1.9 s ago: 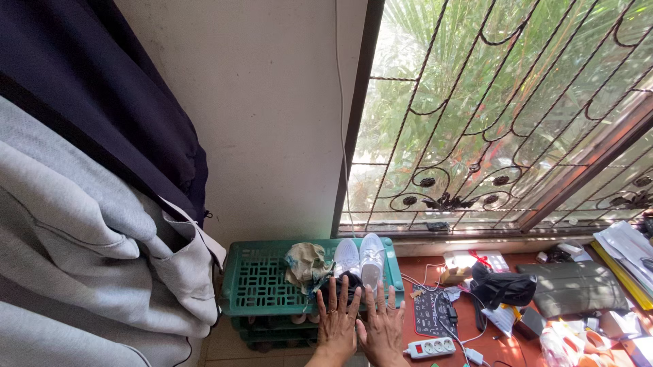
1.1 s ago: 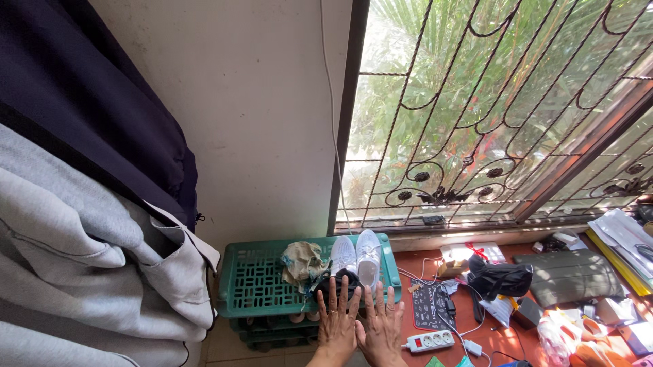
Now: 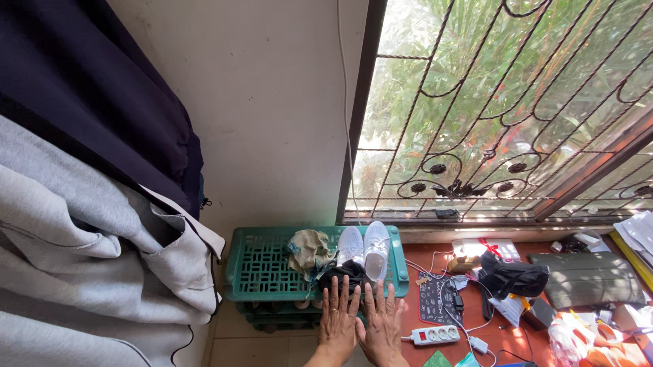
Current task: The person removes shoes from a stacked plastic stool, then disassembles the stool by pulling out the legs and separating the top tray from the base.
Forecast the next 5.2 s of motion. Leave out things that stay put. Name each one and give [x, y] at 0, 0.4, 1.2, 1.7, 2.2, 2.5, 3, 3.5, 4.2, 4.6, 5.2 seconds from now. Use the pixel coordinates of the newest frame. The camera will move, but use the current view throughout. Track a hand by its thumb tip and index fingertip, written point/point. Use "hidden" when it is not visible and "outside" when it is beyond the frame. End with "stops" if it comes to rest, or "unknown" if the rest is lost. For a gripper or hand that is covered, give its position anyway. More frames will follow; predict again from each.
pair of white sneakers: [364, 250] [364, 250] [364, 250] [364, 250] [364, 250] [364, 250] [364, 250] [364, 250] [368, 241] [368, 252] [356, 353]
black socks: [343, 275] [343, 275] [343, 275] [343, 275] [340, 265] [341, 266] [347, 273] [350, 251] [347, 260] [358, 273] outside
left hand: [357, 319]/[357, 285] [341, 332]/[328, 292] [306, 296]/[300, 309] [294, 286]/[299, 291] [295, 291]/[298, 291] [298, 297]/[300, 308] [342, 281]/[341, 275] [346, 263]/[347, 254] [349, 273]/[348, 256] [351, 283]/[349, 261] outside/[338, 364]
right hand: [357, 320]/[368, 282] [371, 323]/[387, 288] [383, 297]/[393, 305] [360, 268]/[371, 263] [353, 267]/[359, 264] [349, 274]/[356, 260] [371, 273]/[372, 270] [372, 263]/[375, 263] [357, 262]/[370, 263] [371, 270]/[376, 269] outside

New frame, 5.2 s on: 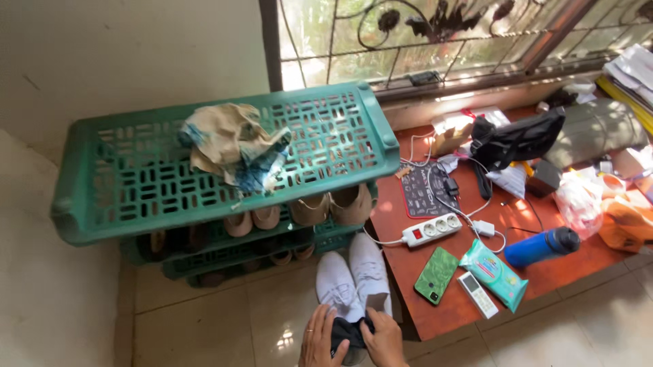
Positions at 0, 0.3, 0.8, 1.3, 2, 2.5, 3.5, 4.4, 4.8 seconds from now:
pair of white sneakers: [353, 285] [351, 300] [367, 297] [382, 315] stops
black socks: [349, 332] [340, 323] [357, 318] [341, 314] hidden hidden hidden hidden hidden
left hand: [348, 340]/[332, 309] [338, 326]/[321, 298] [358, 333]/[345, 304] [370, 340]/[364, 314] outside outside outside [426, 212]/[410, 189] [298, 180]/[265, 150]
right hand: [361, 323]/[367, 310] [354, 313]/[358, 307] [366, 302]/[367, 294] [364, 311]/[368, 300] outside outside outside [430, 230]/[447, 208] [365, 231]/[366, 222]

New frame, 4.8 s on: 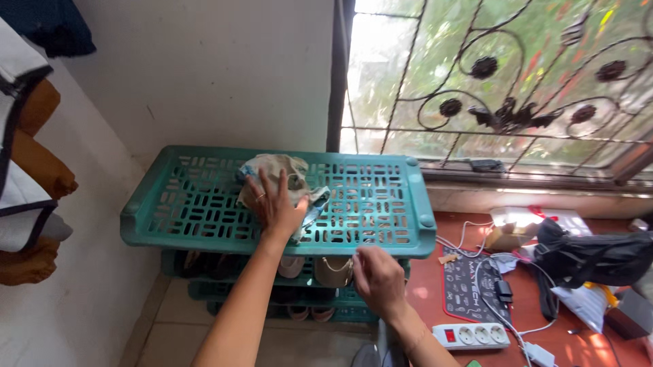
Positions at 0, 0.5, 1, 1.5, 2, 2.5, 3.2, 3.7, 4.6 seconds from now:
pair of chunky beige sneakers: [342, 271] [342, 271] [333, 283] [342, 288] [347, 284] [341, 278] [342, 301] [360, 363] outside
left hand: [306, 200]/[283, 167] [333, 281]/[334, 265] [317, 325]/[305, 301] [307, 318]/[288, 289] [327, 293]/[304, 262] [335, 297]/[302, 264] [328, 291]/[318, 267] [305, 342]/[275, 315] outside
right hand: [354, 259]/[357, 250] [336, 294]/[338, 274] [350, 292]/[356, 277] [341, 287]/[343, 277] [347, 285]/[350, 283] [341, 288]/[350, 277] [340, 332]/[350, 318] outside outside

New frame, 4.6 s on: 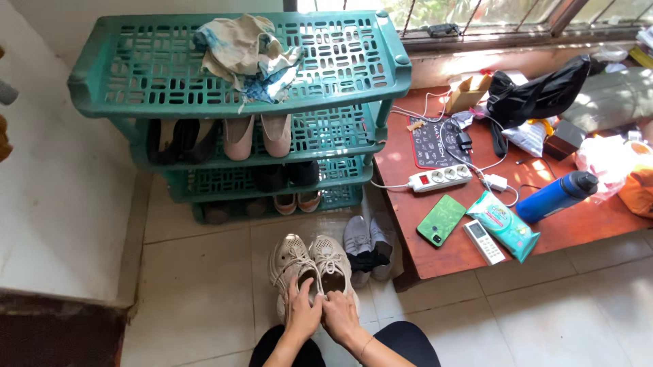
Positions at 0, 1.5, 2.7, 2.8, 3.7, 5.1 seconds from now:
pair of chunky beige sneakers: [311, 271] [315, 240] [318, 251] stops
pair of black flats: [184, 140] [184, 140] [184, 140] [175, 147] [167, 193] [166, 270]
pair of pink loafers: [257, 136] [257, 136] [257, 136] [255, 138] [259, 176] [256, 267]
left hand: [319, 295]/[309, 278] [311, 252]/[292, 241] [223, 161]/[210, 150] [220, 166]/[209, 157] [218, 252]/[200, 248] [204, 299]/[190, 298]
right hand: [320, 314]/[319, 304] [330, 247]/[325, 233] [254, 160]/[264, 148] [256, 159]/[263, 145] [261, 240]/[277, 230] [271, 316]/[270, 302]

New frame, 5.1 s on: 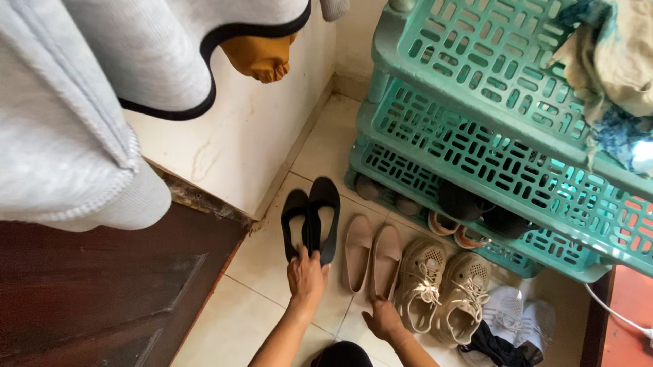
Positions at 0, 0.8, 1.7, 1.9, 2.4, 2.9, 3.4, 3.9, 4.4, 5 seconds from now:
pair of black flats: [311, 221] [333, 238] stops
pair of black sneakers: [482, 209] [482, 209] [482, 209] [482, 209] [482, 209] [492, 219] [472, 229] [401, 281] [327, 228] [310, 227]
left hand: [327, 267]/[316, 258] [352, 283]/[334, 251] [584, 185]/[626, 123] [603, 148]/[624, 91] [599, 158]/[600, 111] [598, 162]/[604, 114] [457, 244]/[462, 211] [360, 309]/[348, 291] [316, 267]/[298, 254] [322, 263]/[305, 251]
right hand: [364, 313]/[368, 298] [383, 302]/[387, 292] [571, 209]/[567, 206] [492, 244]/[497, 217] [458, 212]/[472, 182] [469, 199]/[481, 178] [463, 256]/[480, 250] [392, 340]/[414, 323] [315, 273]/[328, 265] [325, 275]/[322, 257]

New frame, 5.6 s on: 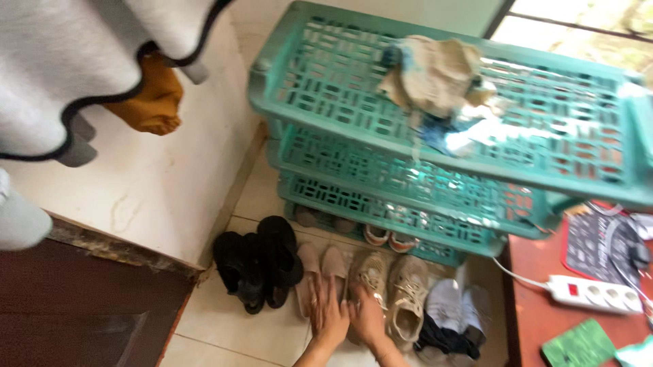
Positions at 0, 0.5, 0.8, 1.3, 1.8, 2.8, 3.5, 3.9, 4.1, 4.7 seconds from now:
pair of white sneakers with orange stripes: [389, 239] [389, 239] [389, 239] [389, 239] [387, 226] [430, 339] [308, 327] [300, 309] [296, 308] [303, 298]
left hand: [345, 301]/[330, 274] [392, 310]/[384, 275] [383, 316]/[374, 286] [368, 312]/[369, 304] [368, 303]/[366, 306] [360, 347]/[348, 313] [264, 343]/[243, 331] [282, 325]/[264, 312] [288, 322]/[274, 305] [326, 313]/[313, 284]
right hand: [347, 302]/[355, 284] [406, 288]/[415, 266] [394, 278]/[402, 247] [377, 261]/[382, 240] [382, 238]/[385, 230] outside [335, 366]/[340, 361] [313, 350]/[311, 339] [294, 340]/[293, 336] [337, 252]/[339, 225]

